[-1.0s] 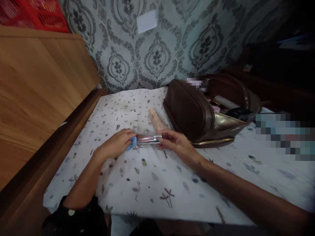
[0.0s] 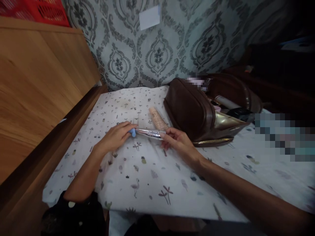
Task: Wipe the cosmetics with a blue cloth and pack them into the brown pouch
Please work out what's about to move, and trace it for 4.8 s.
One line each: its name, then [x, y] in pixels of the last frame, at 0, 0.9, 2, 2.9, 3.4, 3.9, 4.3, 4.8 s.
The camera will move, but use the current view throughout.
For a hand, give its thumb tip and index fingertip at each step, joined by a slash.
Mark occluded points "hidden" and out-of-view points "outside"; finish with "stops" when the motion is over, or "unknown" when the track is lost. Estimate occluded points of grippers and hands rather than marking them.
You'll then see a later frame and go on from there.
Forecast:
blue cloth: [133, 132] [140, 130] [141, 129] [144, 141] [143, 143] [145, 144] [151, 149] [164, 141]
metallic rose-gold tube: [146, 132] [147, 136] [149, 125] [155, 127] [178, 119] [176, 120] [175, 122] [197, 108]
left hand: [130, 132]/[139, 126] [142, 131]/[141, 122] [144, 128]/[144, 124] [153, 136]/[153, 136] [151, 134]/[152, 135] [155, 138]/[152, 139] [157, 142]/[155, 143] [172, 127]/[164, 139]
right hand: [157, 133]/[163, 138] [156, 137]/[158, 135] [159, 134]/[155, 141] [158, 137]/[158, 133] [171, 126]/[169, 129] [169, 126]/[166, 131] [167, 134]/[162, 137] [189, 127]/[173, 115]

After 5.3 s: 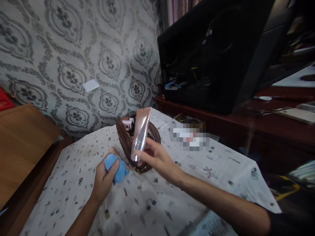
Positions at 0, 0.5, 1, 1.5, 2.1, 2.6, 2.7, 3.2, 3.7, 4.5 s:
blue cloth: [116, 168] [137, 153] [138, 154] stops
metallic rose-gold tube: [141, 133] [142, 127] [136, 125] [135, 129] [134, 129] [136, 133] [134, 131] hidden hidden hidden
left hand: [120, 158]/[118, 167] [141, 153]/[144, 144] [141, 154]/[144, 144] [140, 153]/[142, 145] [139, 155]/[141, 147] stops
right hand: [133, 152]/[133, 147] [142, 127]/[147, 126] [134, 126]/[142, 129] [134, 134]/[136, 129] [137, 137]/[137, 130] [140, 140]/[140, 136] [141, 139]/[139, 136] [137, 134]/[135, 131] [135, 134]/[132, 132] [134, 130]/[136, 133]

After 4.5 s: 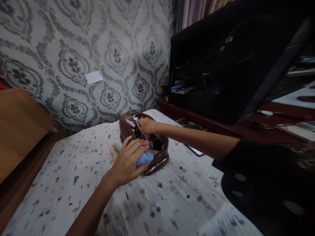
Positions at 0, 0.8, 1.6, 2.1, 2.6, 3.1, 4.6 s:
blue cloth: [145, 159] [144, 157] [127, 121] [128, 121] [128, 122] [110, 148] [94, 186]
beige cosmetic tube: [113, 152] [113, 152] [113, 152] [113, 152] [113, 152] [120, 166] [114, 195]
left hand: [147, 159]/[152, 149] [147, 159]/[152, 149] [132, 117]/[130, 123] unknown
right hand: [141, 130]/[141, 134] [140, 130]/[138, 131] [143, 135]/[139, 130] [142, 135]/[140, 133] [141, 129]/[138, 129] [130, 163]/[123, 163] [107, 206]/[108, 198]

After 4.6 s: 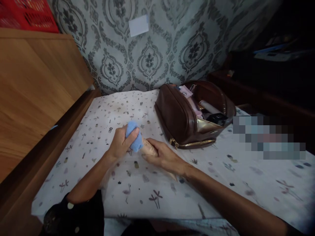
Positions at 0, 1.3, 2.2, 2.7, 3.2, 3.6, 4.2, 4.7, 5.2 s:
blue cloth: [134, 136] [128, 142] [128, 142] [134, 144] [128, 150] [128, 148] [134, 140] [144, 137] [141, 162]
beige cosmetic tube: [152, 151] [152, 150] [154, 160] [155, 163] [155, 164] [155, 165] [152, 157] [152, 157] [153, 151]
left hand: [138, 128]/[131, 140] [139, 135]/[140, 130] [139, 134]/[141, 130] [143, 132]/[145, 137] [140, 132]/[143, 137] [144, 139]/[141, 141] [134, 125]/[138, 122] [146, 137]/[149, 133] [147, 169]/[149, 165]
right hand: [143, 157]/[143, 151] [144, 154]/[145, 149] [149, 147]/[139, 144] [145, 146]/[142, 153] [147, 147]/[142, 156] [146, 150]/[140, 150] [150, 141]/[144, 140] [154, 134]/[148, 135] [158, 129]/[154, 131]

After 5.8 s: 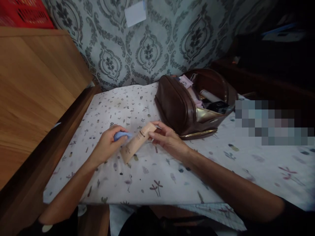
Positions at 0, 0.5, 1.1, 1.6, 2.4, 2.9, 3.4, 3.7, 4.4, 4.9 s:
blue cloth: [122, 136] [136, 142] [141, 135] [114, 147] [114, 143] [130, 138] [130, 144] [130, 144] [149, 140] [143, 144]
beige cosmetic tube: [137, 142] [142, 141] [149, 134] [137, 142] [137, 137] [141, 135] [141, 138] [141, 140] [124, 141] [134, 140]
left hand: [129, 136]/[130, 135] [131, 144]/[138, 143] [142, 141]/[150, 139] [114, 152]/[123, 150] [116, 150]/[123, 149] [133, 140]/[134, 130] [132, 144]/[133, 136] [131, 144]/[133, 135] [149, 127]/[151, 129] [143, 140]/[147, 137]
right hand: [148, 133]/[148, 127] [152, 130]/[148, 122] [151, 131]/[150, 130] [151, 129]/[148, 127] [150, 128]/[153, 131] [149, 134]/[147, 126] [147, 130]/[153, 138] [146, 131]/[154, 140] [149, 131]/[149, 139] [149, 141]/[145, 135]

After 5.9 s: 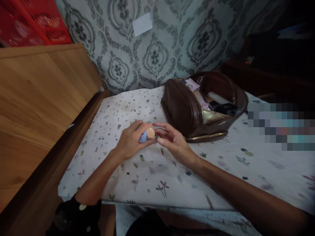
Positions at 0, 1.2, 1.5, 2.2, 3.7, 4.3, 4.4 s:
blue cloth: [143, 137] [166, 144] [159, 128] [155, 131] [155, 142] [171, 144] [171, 144]
beige cosmetic tube: [150, 133] [173, 149] [159, 147] [168, 150] [161, 157] [159, 142] [158, 142]
left hand: [157, 137]/[152, 130] [205, 130]/[196, 137] [167, 91]/[171, 112] [157, 121]/[160, 117] [169, 158]/[165, 163] [157, 152]/[151, 151] [153, 149]/[148, 148]
right hand: [156, 139]/[152, 126] [154, 161]/[157, 159] [155, 145]/[149, 147] [162, 124]/[154, 139] [172, 116]/[157, 138] [167, 122]/[161, 133] [162, 126]/[161, 134]

